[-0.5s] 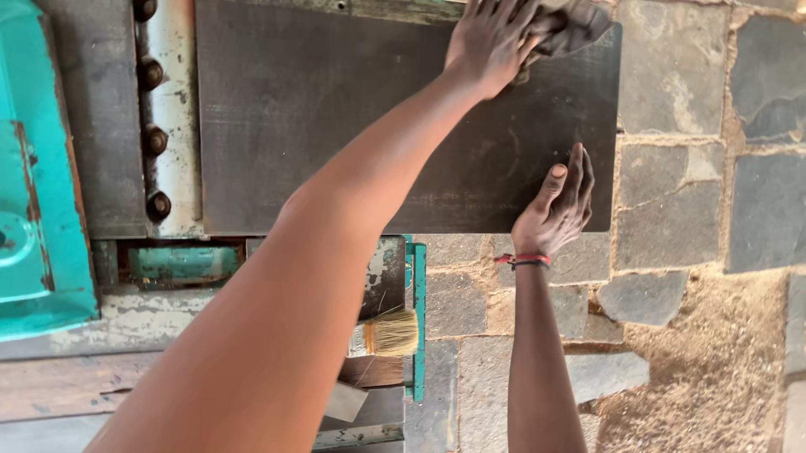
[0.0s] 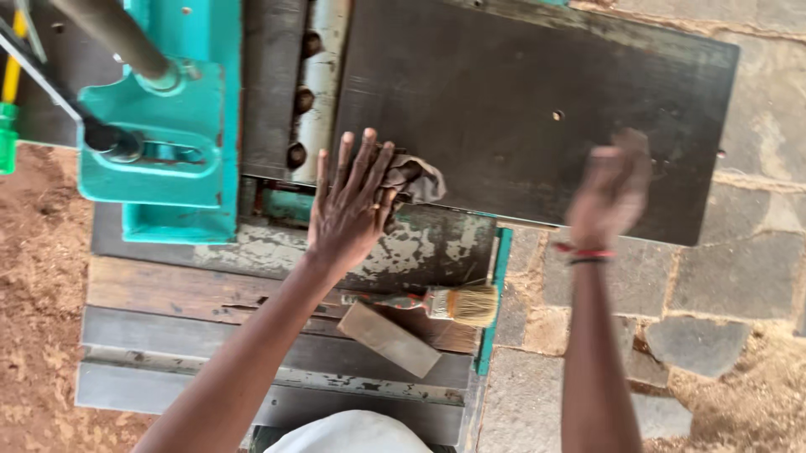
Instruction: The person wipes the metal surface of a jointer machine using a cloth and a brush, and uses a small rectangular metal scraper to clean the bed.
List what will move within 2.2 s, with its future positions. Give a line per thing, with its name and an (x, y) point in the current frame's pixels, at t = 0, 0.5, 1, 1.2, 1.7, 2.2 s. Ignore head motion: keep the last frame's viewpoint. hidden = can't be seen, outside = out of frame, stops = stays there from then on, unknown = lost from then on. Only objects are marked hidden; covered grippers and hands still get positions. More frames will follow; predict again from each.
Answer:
crumpled grey-brown cloth: (408, 180) (393, 159) (378, 138) (372, 130) (388, 126) (390, 192)

